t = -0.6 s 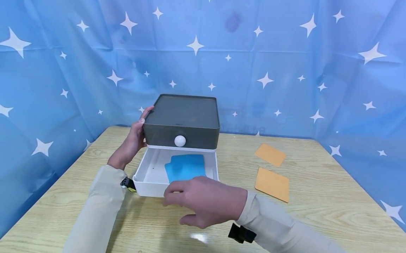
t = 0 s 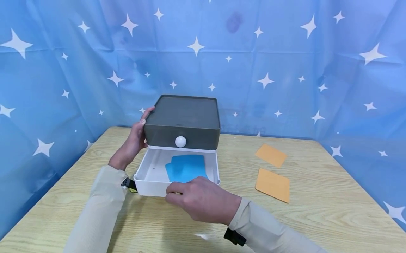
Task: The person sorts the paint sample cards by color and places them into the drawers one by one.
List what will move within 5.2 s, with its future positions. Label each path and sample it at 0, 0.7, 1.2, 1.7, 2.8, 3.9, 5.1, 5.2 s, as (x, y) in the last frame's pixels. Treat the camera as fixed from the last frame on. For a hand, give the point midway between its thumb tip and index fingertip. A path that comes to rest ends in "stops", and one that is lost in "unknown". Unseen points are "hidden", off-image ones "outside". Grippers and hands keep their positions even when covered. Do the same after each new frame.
white drawer with green knob: (176, 179) (174, 170) (173, 162) (174, 158) (176, 154) (182, 157) stops
olive green drawer with dark knob: hidden hidden (175, 174) (175, 174) (175, 174) (173, 173) (179, 183) (179, 184)
right hand: (178, 201) (180, 185) (182, 176) (184, 169) (182, 169) (184, 181) (185, 197) (184, 200)

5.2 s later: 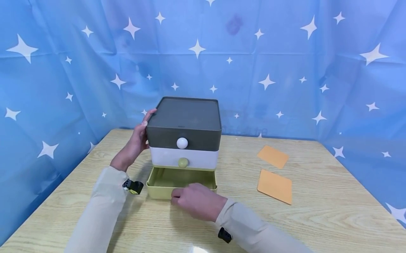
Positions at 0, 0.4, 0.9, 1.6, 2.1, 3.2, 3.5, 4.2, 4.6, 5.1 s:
olive green drawer with dark knob: (181, 185) (181, 191) (179, 194) stops
orange paint sample card: (275, 186) (275, 186) (275, 186) (275, 186) (275, 186) (274, 186) (274, 186) (270, 188) (264, 189) (250, 190)
right hand: (186, 201) (185, 212) (182, 218) (182, 224) (224, 201) (273, 189) (273, 190) (268, 192) (262, 192) (249, 195)

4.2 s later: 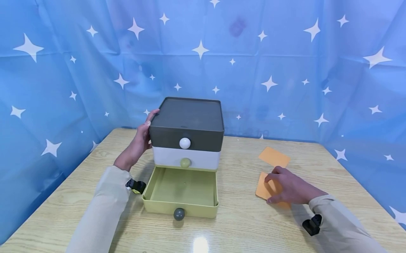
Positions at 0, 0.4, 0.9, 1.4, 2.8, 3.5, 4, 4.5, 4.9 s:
orange paint sample card: (272, 189) (266, 190) (252, 191) (237, 191) (197, 189) (195, 185) stops
right hand: (270, 194) (264, 194) (251, 196) (236, 198) (197, 195) (200, 188) (229, 177) (260, 166) (275, 157)

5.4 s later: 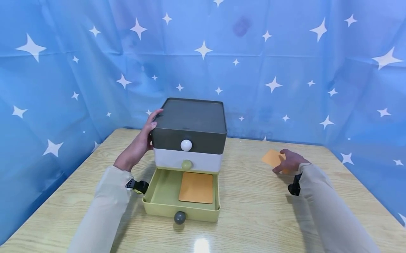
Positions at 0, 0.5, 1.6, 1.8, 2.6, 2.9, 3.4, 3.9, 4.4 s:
orange paint sample card: (276, 161) (274, 166) (271, 173) (270, 174) (268, 176) (266, 176) (259, 181) (247, 189) (230, 192)
right hand: (283, 161) (282, 166) (270, 168) (270, 173) (269, 177) (267, 178) (261, 183) (249, 194) (233, 198)

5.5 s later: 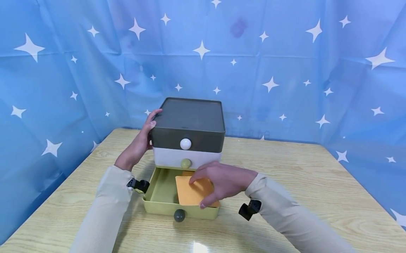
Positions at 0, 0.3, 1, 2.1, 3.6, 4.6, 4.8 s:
olive green drawer with dark knob: (181, 195) (181, 195) (181, 195) (181, 195) (182, 192) (182, 187) (182, 185)
right hand: (200, 196) (198, 197) (197, 195) (192, 202) (188, 215) (186, 207) (188, 202)

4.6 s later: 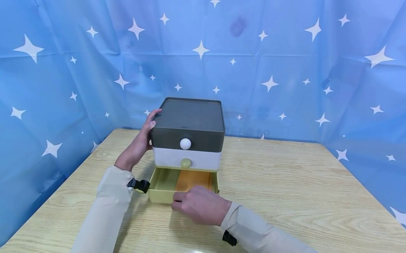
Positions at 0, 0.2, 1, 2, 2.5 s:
olive green drawer with dark knob: (182, 187) (182, 185) (181, 177) (178, 174) (179, 174)
right hand: (186, 206) (189, 202) (187, 189) (189, 182) (192, 188)

